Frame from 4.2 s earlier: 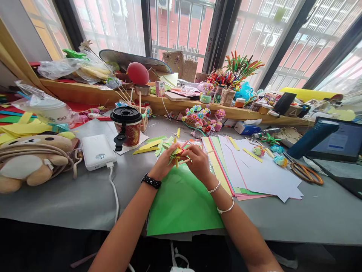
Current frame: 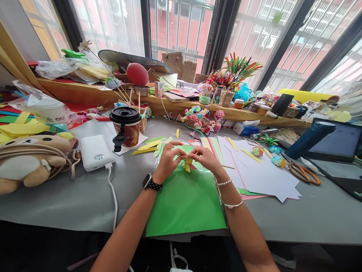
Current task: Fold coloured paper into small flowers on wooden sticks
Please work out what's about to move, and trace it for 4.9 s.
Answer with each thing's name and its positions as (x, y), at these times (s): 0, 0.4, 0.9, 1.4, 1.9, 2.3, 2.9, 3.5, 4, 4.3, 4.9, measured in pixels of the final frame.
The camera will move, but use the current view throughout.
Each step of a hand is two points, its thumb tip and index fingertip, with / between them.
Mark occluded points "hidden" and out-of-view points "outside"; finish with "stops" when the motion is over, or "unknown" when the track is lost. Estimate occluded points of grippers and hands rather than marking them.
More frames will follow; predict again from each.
yellow, green and pink folded paper flower: (187, 162) (187, 162) (184, 153) (182, 150) (182, 149) (180, 149) (180, 149) (183, 150) (183, 151) (184, 150) (186, 150)
thin wooden stick: (213, 163) (213, 163) (211, 156) (211, 152) (211, 155) (213, 158) (212, 156) (196, 151) hidden hidden hidden
left hand: (185, 155)/(186, 156) (185, 155)/(186, 157) (187, 154)/(180, 143) (187, 156)/(181, 142) (186, 155)/(180, 141) (187, 155)/(177, 142) (189, 155)/(176, 143) (189, 157)/(179, 138) (188, 157)/(180, 138) (186, 157)/(177, 135) (185, 157)/(185, 146)
right hand: (187, 155)/(189, 158) (187, 156)/(187, 160) (187, 153)/(187, 154) (187, 151)/(186, 153) (187, 152)/(185, 152) (186, 152)/(185, 151) (186, 152)/(186, 152) (189, 150)/(188, 151) (189, 150)/(190, 150) (188, 159)/(189, 143) (188, 156)/(186, 144)

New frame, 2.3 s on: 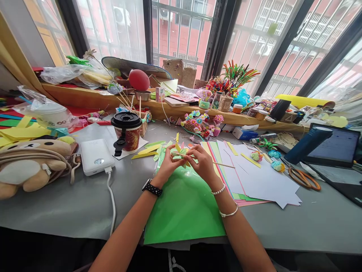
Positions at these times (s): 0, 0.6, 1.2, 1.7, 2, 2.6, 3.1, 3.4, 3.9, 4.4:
yellow, green and pink folded paper flower: (180, 153) (180, 153) (183, 154) (183, 155) (184, 155) (186, 155) (185, 156) (185, 155) (185, 156) (187, 158)
thin wooden stick: (213, 162) (212, 161) (196, 156) hidden hidden hidden hidden hidden hidden hidden
left hand: (187, 159)/(177, 147) (188, 159)/(176, 148) (189, 162)/(179, 143) (188, 162)/(180, 143) (186, 162)/(177, 140) (185, 161)/(185, 150) (185, 161)/(184, 150) (185, 161)/(185, 149) (185, 162)/(186, 150) (185, 163)/(187, 152)
right hand: (186, 156)/(185, 156) (186, 156)/(185, 156) (189, 154)/(188, 155) (189, 154)/(190, 155) (188, 164)/(189, 147) (187, 161)/(186, 148) (187, 161)/(185, 150) (188, 161)/(187, 150) (187, 162)/(186, 153) (188, 161)/(188, 157)

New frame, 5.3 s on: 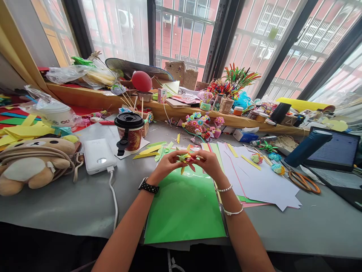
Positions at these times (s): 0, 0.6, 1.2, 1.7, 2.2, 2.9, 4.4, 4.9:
yellow, green and pink folded paper flower: (187, 159) (181, 154) (183, 158) (178, 150) (180, 151) (187, 155) (188, 157) (188, 162)
thin wooden stick: hidden (195, 153) (199, 157) (213, 160) (212, 160) (212, 161) hidden hidden
left hand: (187, 165)/(188, 153) (183, 158)/(183, 148) (187, 162)/(185, 152) (176, 157)/(183, 149) (178, 158)/(185, 152) (185, 162)/(191, 158) (187, 162)/(187, 151) (186, 164)/(187, 156)
right hand: (189, 161)/(189, 158) (192, 156)/(192, 147) (191, 156)/(192, 156) (196, 154)/(194, 154) (194, 155)/(193, 155) (193, 156)/(192, 157) (193, 159)/(190, 150) (192, 162)/(190, 156)

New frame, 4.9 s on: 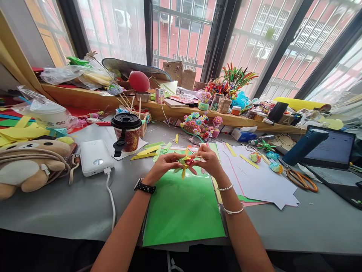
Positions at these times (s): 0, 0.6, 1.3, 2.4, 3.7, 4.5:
yellow, green and pink folded paper flower: (186, 162) (185, 164) (184, 166) (185, 150) (183, 162) (185, 166)
left hand: (184, 165)/(186, 156) (183, 166)/(185, 158) (183, 169)/(184, 162) (172, 147)/(175, 147) (185, 160)/(184, 157) (185, 162)/(184, 158)
right hand: (190, 163)/(188, 156) (188, 163)/(189, 161) (188, 165)/(188, 163) (194, 153)/(193, 154) (186, 156)/(190, 157) (185, 158)/(191, 157)

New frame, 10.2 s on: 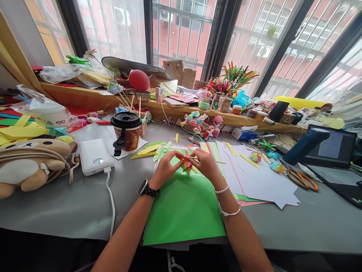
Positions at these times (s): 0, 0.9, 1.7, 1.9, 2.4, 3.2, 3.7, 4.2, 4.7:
yellow, green and pink folded paper flower: (187, 165) (187, 164) (186, 163) (184, 166) (181, 169) (178, 171) (178, 172) (177, 169) (179, 168)
thin wooden stick: (206, 160) (206, 160) (198, 158) (197, 158) hidden hidden hidden hidden hidden
left hand: (184, 160)/(184, 159) (185, 159)/(183, 159) (183, 158)/(180, 151) (176, 149)/(183, 152) (183, 159)/(181, 161) (182, 158)/(183, 162) (183, 161)/(187, 162) (182, 159)/(184, 161) (181, 156)/(181, 156)
right hand: (187, 159)/(190, 160) (186, 159)/(188, 160) (189, 157)/(187, 158) (187, 158)/(186, 158) (185, 162)/(185, 159) (183, 164)/(182, 164) stops

